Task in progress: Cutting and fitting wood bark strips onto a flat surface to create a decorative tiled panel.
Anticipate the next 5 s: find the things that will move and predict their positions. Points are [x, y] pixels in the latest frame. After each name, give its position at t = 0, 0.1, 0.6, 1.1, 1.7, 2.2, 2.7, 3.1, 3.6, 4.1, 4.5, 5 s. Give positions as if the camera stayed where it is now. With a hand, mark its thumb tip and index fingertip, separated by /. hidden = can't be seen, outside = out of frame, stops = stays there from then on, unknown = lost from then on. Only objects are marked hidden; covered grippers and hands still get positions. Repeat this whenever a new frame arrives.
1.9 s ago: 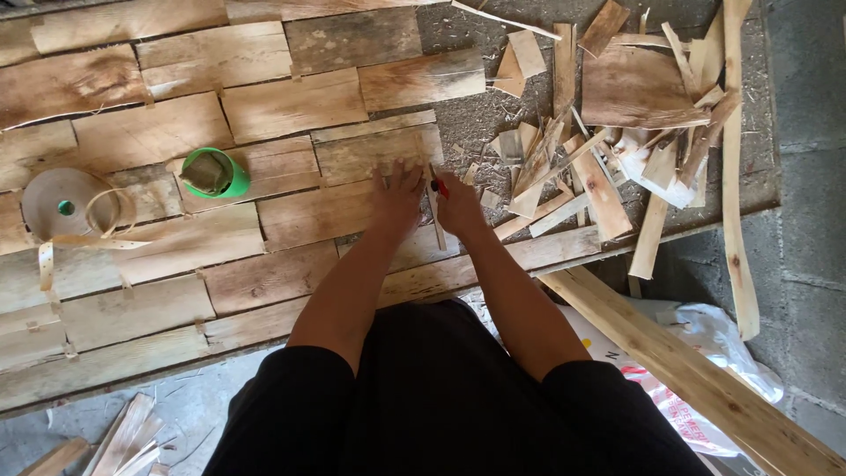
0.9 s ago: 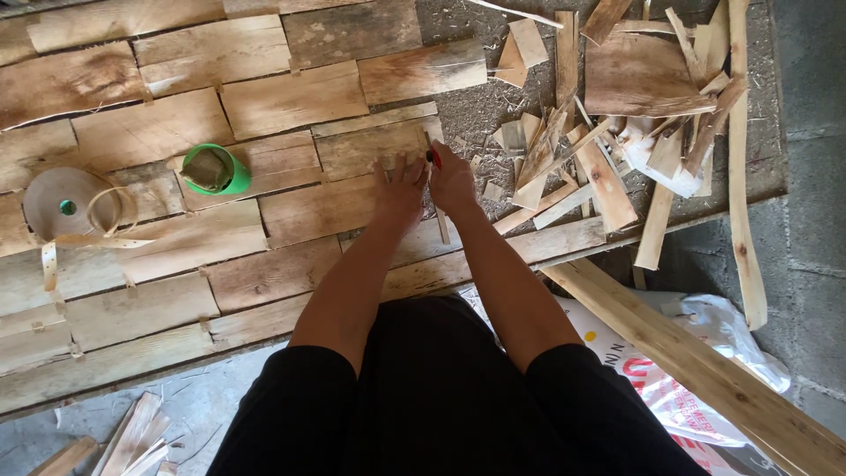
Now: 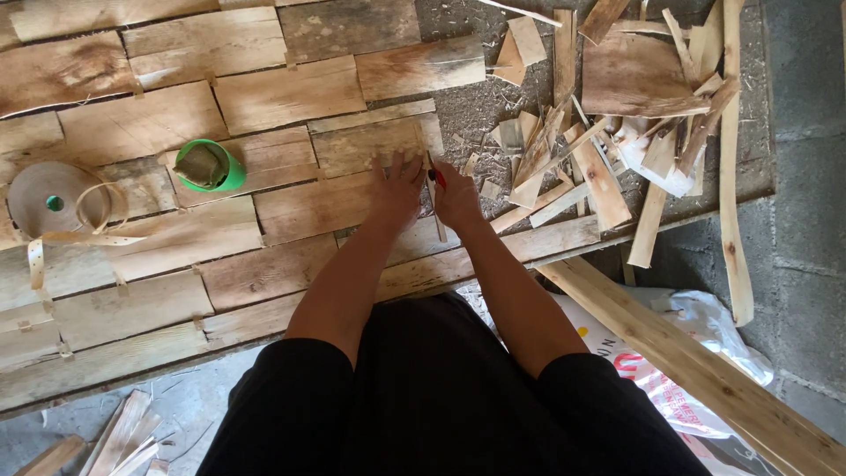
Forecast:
red utility knife: [435, 176] [436, 178] [436, 187] [443, 208] [437, 154] [437, 175] [447, 200] [449, 187] [433, 165] [436, 180] [437, 191] [442, 208]
right hand: [438, 184]/[435, 162] [439, 186]/[436, 162] [440, 198]/[439, 174] [446, 216]/[443, 193] [438, 165]/[438, 139] [440, 182]/[436, 163] [449, 206]/[445, 186] [452, 197]/[451, 174] [434, 175]/[435, 153] [439, 188]/[435, 166] [437, 198]/[437, 178] [447, 218]/[442, 193]

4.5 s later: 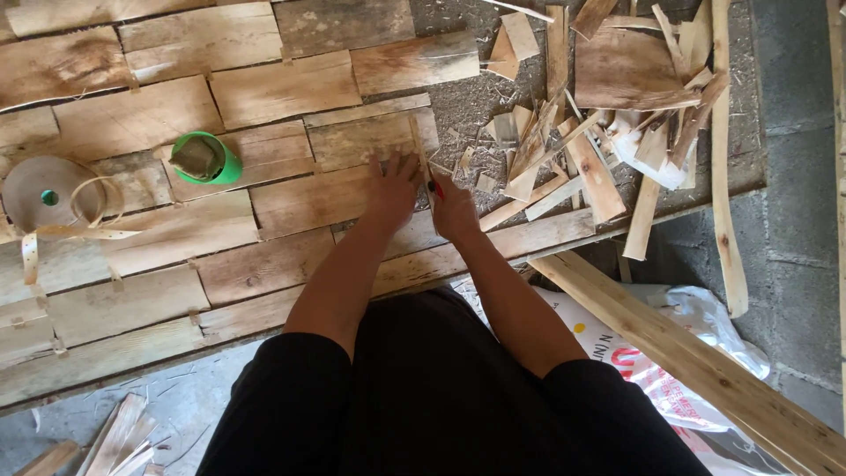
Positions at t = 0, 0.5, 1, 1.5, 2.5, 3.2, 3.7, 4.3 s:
red utility knife: [434, 186] [440, 203] [442, 206] [444, 211] [432, 152] [430, 157] [441, 174] [441, 173]
right hand: [434, 194]/[434, 174] [444, 213]/[439, 188] [445, 213]/[439, 191] [448, 223]/[441, 200] [432, 165]/[431, 140] [431, 170]/[431, 145] [444, 178]/[439, 167] [437, 185]/[433, 161]

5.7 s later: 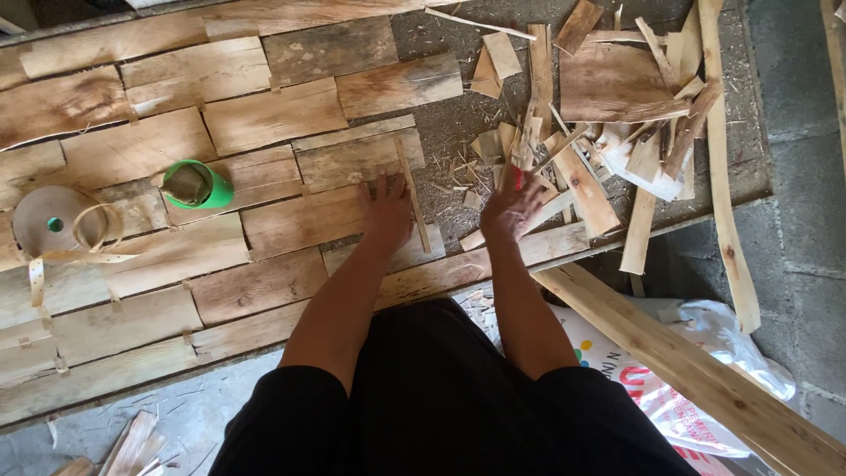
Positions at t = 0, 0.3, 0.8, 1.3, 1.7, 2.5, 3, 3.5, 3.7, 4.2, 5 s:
thin narrow wood strip: [414, 194] [415, 189] [424, 178] [417, 178] [414, 117] [393, 106] [395, 106] [396, 105] [397, 103] [405, 99] [405, 99]
left hand: [409, 220]/[406, 187] [404, 219]/[409, 190] [414, 201]/[413, 187] [382, 155]/[384, 167] [367, 149]/[367, 152] [369, 168]/[360, 133] [369, 165]/[357, 132] [372, 166]/[357, 130] [376, 164]/[359, 130] [367, 164]/[361, 151] [575, 347]/[579, 319]
right hand: [505, 195]/[511, 170] [423, 218]/[431, 211] [430, 210]/[436, 207] [434, 193]/[434, 181] [448, 119]/[450, 127] [418, 105]/[418, 104] [426, 104]/[425, 103] [426, 107]/[423, 103] [423, 111]/[417, 104] [489, 134]/[484, 123] [481, 167]/[484, 162]

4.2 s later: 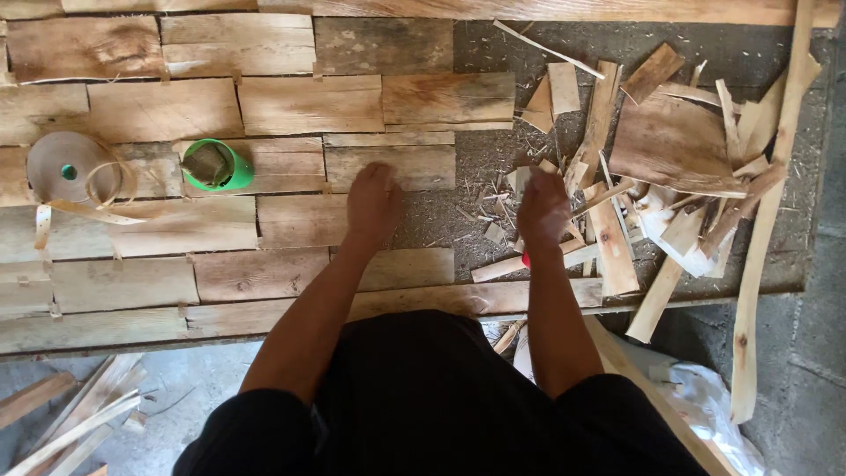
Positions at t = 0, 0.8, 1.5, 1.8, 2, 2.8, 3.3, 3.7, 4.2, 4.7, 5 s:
small piece of brown paper tape: hidden hidden hidden hidden [413, 214] [209, 219] [208, 192] [223, 175] [224, 170] [207, 175] [225, 175]
left hand: [396, 186]/[393, 170] outside outside [486, 383]/[483, 386] [400, 235]/[370, 215] [194, 223]/[194, 222] [185, 196]/[180, 197] [192, 176]/[176, 168] [223, 165]/[213, 161] [195, 172]/[182, 160] [214, 176]/[208, 168]
right hand: [531, 181]/[530, 169] [514, 207]/[518, 201] [525, 226]/[522, 222] [494, 218]/[509, 214] [433, 202]/[437, 194] [224, 218]/[223, 214] [226, 183]/[227, 178] [245, 174]/[250, 166] [227, 178]/[238, 172] [224, 175]/[225, 159] [237, 171]/[238, 151]

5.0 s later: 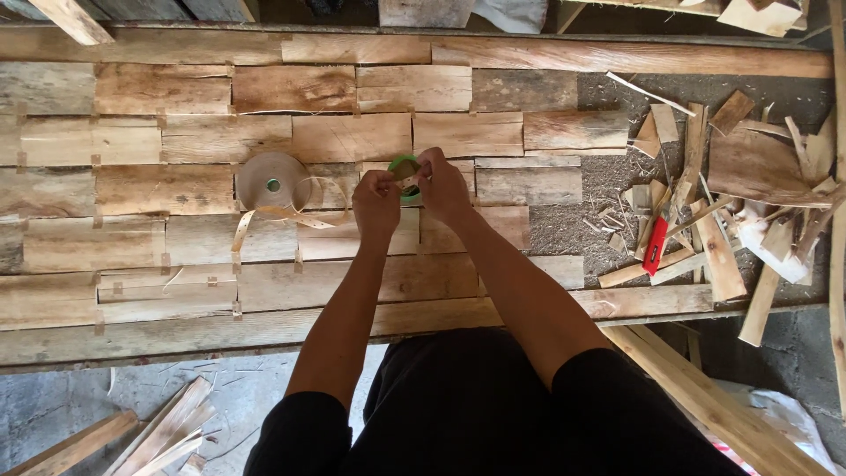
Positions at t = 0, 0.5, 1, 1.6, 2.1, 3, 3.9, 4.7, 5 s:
small piece of brown paper tape: [406, 181] [400, 180] [401, 180] [403, 189] [443, 194] [557, 169] [532, 159] stops
left hand: [396, 183]/[392, 176] [398, 176]/[390, 176] [400, 180]/[388, 175] [391, 192]/[379, 185] [435, 199]/[422, 190] [519, 227]/[515, 210] [515, 210]/[521, 184] stops
right hand: [417, 177]/[423, 160] [401, 172]/[420, 166] [405, 176]/[422, 172] [409, 175]/[425, 174] [449, 190]/[448, 190] [547, 170]/[549, 171] [524, 161]/[525, 159] stops

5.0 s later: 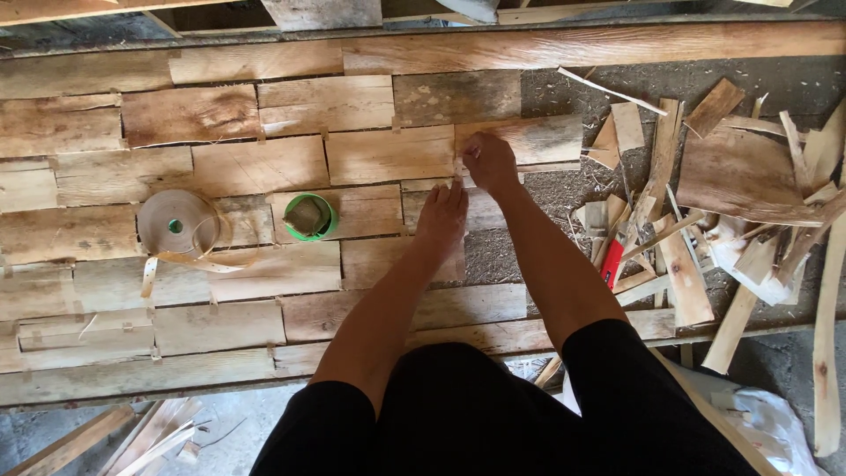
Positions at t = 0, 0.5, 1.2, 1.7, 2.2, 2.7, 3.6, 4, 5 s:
left hand: [460, 213]/[462, 188] [460, 220]/[461, 186] [465, 244]/[457, 199] [458, 244]/[457, 200] [431, 291]/[422, 246] [422, 305]/[402, 262] [417, 303]/[398, 257] [411, 304]/[392, 252] [403, 301]/[392, 250]
right hand: [464, 155]/[467, 150] [462, 156]/[466, 150] [464, 168]/[466, 155] [466, 187]/[465, 164] [495, 194]/[526, 164] [498, 195]/[527, 163] [460, 307]/[478, 272] [456, 328]/[472, 297] [392, 257]/[395, 224]

